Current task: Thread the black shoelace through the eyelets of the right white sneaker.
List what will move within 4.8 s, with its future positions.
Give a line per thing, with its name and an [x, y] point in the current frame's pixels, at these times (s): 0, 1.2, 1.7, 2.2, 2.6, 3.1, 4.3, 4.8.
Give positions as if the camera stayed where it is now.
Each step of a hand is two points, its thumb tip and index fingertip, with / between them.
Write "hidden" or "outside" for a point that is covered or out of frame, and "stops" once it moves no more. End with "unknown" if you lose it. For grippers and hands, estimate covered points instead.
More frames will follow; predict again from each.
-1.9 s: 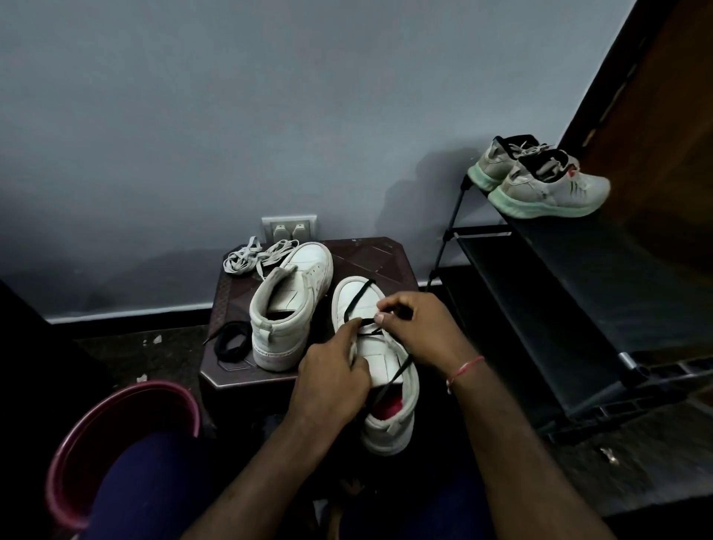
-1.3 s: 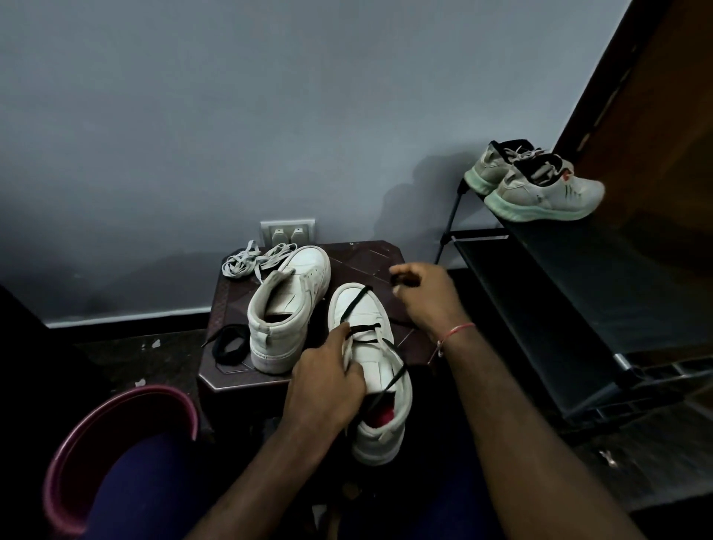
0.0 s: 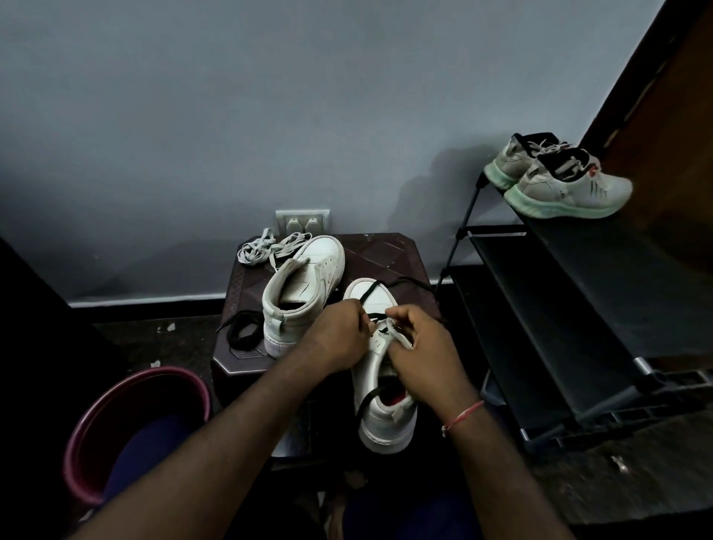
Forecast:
white sneaker with red insole: [381, 365] [384, 365] [387, 370] [383, 343] [384, 361] [387, 338] [390, 358] [391, 351]
black shoelace: [374, 318] [391, 317] [395, 320] [378, 289] [392, 304] [390, 290] [401, 314] [375, 309]
left hand: [368, 320]/[366, 326] [394, 317]/[383, 331] [386, 311]/[389, 307] [354, 261]/[357, 262] [389, 314]/[387, 307] [384, 285]/[382, 295] [403, 322]/[391, 316] [344, 256]/[346, 274]
right hand: [391, 343]/[383, 313] [405, 335]/[401, 327] [403, 335]/[395, 321] [416, 313]/[407, 302] [401, 329]/[394, 313] [413, 311]/[408, 295] [407, 342]/[417, 343] [418, 329]/[423, 330]

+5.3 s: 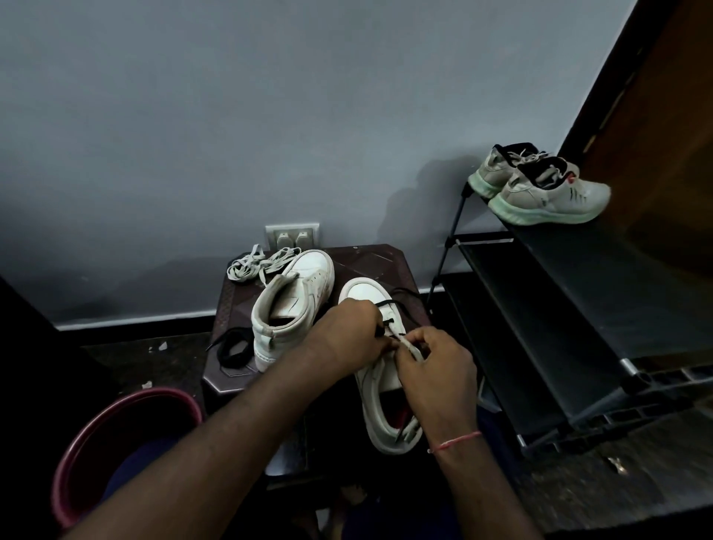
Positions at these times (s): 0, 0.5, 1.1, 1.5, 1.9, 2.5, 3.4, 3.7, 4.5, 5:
white sneaker with red insole: [383, 367] [382, 368] [379, 368] [382, 370] [370, 370] stops
black shoelace: [385, 323] [359, 321] [371, 321] [383, 322] [370, 322] [370, 317] [381, 310] [369, 318] [342, 323] [348, 318]
left hand: [392, 332]/[376, 330] [335, 297]/[338, 302] [374, 329]/[364, 328] [383, 323]/[374, 321] [370, 313]/[370, 324] [371, 310]/[364, 329] [414, 271]/[403, 245] [357, 304]/[351, 303] [354, 360]/[348, 347] [358, 358]/[349, 341]
right hand: [400, 344]/[403, 345] [407, 335]/[410, 343] [405, 335]/[410, 341] [404, 335]/[410, 344] [395, 332]/[401, 340] [389, 338]/[385, 329] [390, 338]/[384, 313] [389, 339]/[398, 304] [343, 320]/[340, 320] [357, 308]/[334, 293]

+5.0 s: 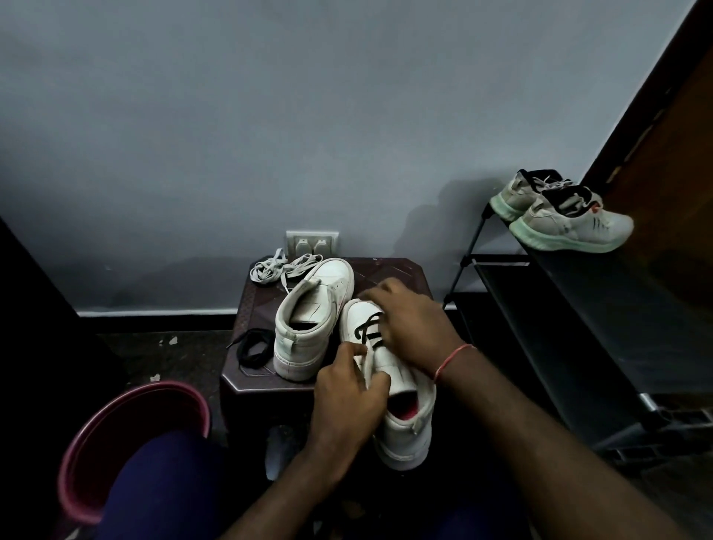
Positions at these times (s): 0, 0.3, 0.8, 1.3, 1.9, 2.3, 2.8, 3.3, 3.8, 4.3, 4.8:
black shoelace: [370, 328] [369, 338] [393, 329] [395, 330] [377, 325] [393, 325] [387, 327] [392, 325] [398, 328] [389, 324] [384, 324]
left hand: [380, 369]/[371, 351] [382, 370]/[372, 349] [383, 380]/[381, 344] [379, 373]/[383, 347] [374, 371]/[377, 358] [374, 376]/[378, 348] [384, 370]/[379, 352] [382, 330]/[374, 337] [369, 307]/[374, 319] [363, 345]/[330, 291] [380, 344]/[370, 346]
right hand: [380, 319]/[358, 303] [369, 338]/[360, 338] [396, 305]/[368, 286] [397, 297]/[386, 296] [370, 331]/[362, 329] [395, 281]/[388, 281] [397, 305]/[395, 271] [359, 366]/[376, 363] [380, 374]/[390, 386] [376, 387]/[390, 393] [380, 382]/[389, 387]

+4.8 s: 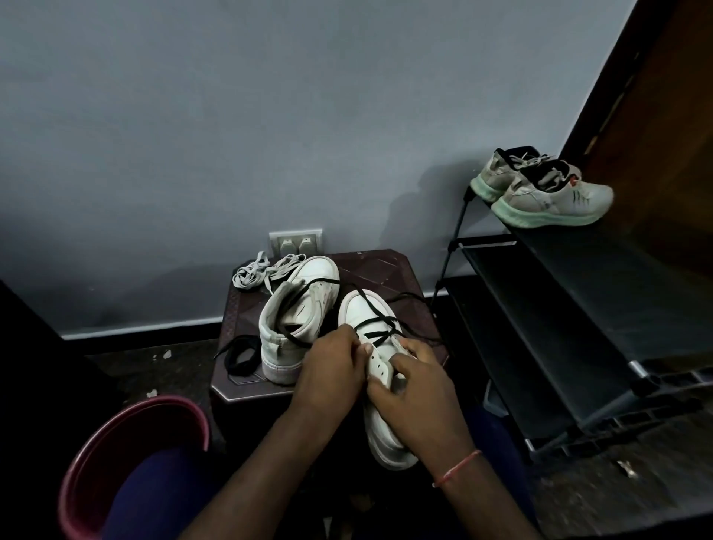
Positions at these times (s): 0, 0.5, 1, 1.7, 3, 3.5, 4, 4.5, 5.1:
white sneaker with red insole: [379, 376] [377, 375] [378, 376] [376, 376] [362, 380] stops
black shoelace: [369, 318] [352, 315] [359, 319] [365, 303] [297, 292] [333, 285] [381, 297] [384, 309] [426, 298]
left hand: [366, 339]/[357, 342] [313, 269]/[316, 281] [368, 342]/[353, 343] [304, 267]/[292, 218] [303, 307]/[306, 322] [331, 248]/[343, 259] [351, 240]/[360, 248] [369, 278]/[382, 228] [399, 302]/[422, 295]
right hand: [368, 378]/[379, 382] [371, 370]/[391, 385] [370, 369]/[383, 379] [365, 365]/[387, 379] [291, 291]/[288, 282] [343, 298]/[336, 281] [411, 276]/[405, 284] [404, 269]/[396, 291] [443, 217]/[431, 215]

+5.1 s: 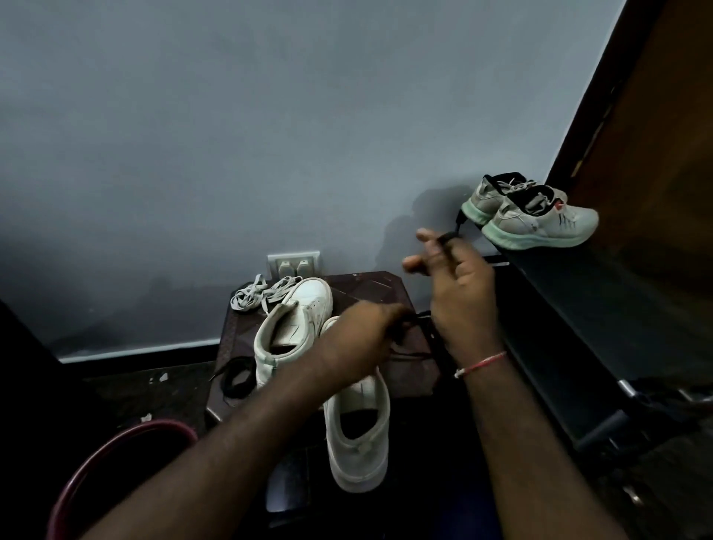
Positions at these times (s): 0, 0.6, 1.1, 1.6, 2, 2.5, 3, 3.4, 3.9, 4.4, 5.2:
white sneaker with red insole: [356, 402] [356, 402] [356, 402] [355, 402] [357, 401] [375, 401] [378, 400] [378, 403] [379, 405] [388, 410] [389, 409]
black shoelace: [414, 320] [405, 292] [397, 334] [391, 332] [385, 332] [394, 329] [412, 322] [404, 331] [425, 368] [429, 384] [430, 396]
left hand: [389, 324]/[412, 316] [391, 324]/[400, 330] [380, 333]/[376, 343] [378, 348]/[373, 347] [379, 349]/[378, 346] [386, 357]/[351, 314] [387, 360]/[364, 317] [389, 362]/[365, 316] [390, 363]/[367, 318] [403, 367]/[373, 323] [398, 360]/[374, 325]
right hand: [429, 243]/[417, 242] [438, 236]/[421, 253] [397, 310]/[398, 354] [390, 331]/[410, 354] [400, 310]/[408, 335] [410, 308]/[416, 330] [469, 265]/[450, 280] [415, 302]/[425, 351] [414, 341]/[439, 403] [397, 344]/[428, 399] [415, 394]/[440, 421]

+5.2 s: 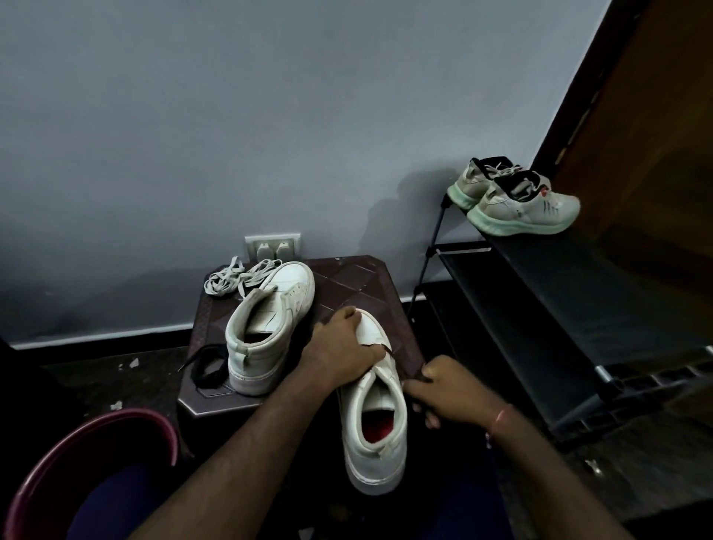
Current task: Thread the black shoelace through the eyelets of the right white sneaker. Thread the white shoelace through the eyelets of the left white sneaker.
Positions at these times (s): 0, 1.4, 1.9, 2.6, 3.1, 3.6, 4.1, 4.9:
white sneaker with red insole: [372, 399] [348, 360] [369, 393] [340, 357] [328, 357] stops
black shoelace: [414, 384] [418, 310] [429, 310] [437, 291] [405, 316] [367, 311] [365, 313] [247, 318]
left hand: [382, 348]/[358, 312] [368, 326]/[365, 302] [403, 333]/[401, 334] [362, 319]/[356, 299] [399, 305]/[422, 328] [358, 282]/[367, 341] [357, 283]/[357, 325] [253, 273]/[238, 301]
right hand: [399, 382]/[424, 410] [428, 295]/[434, 318] [447, 275]/[457, 308] [436, 261]/[440, 291] [405, 278]/[425, 326] [378, 258]/[365, 330] [370, 273]/[358, 319] [320, 356]/[339, 328]

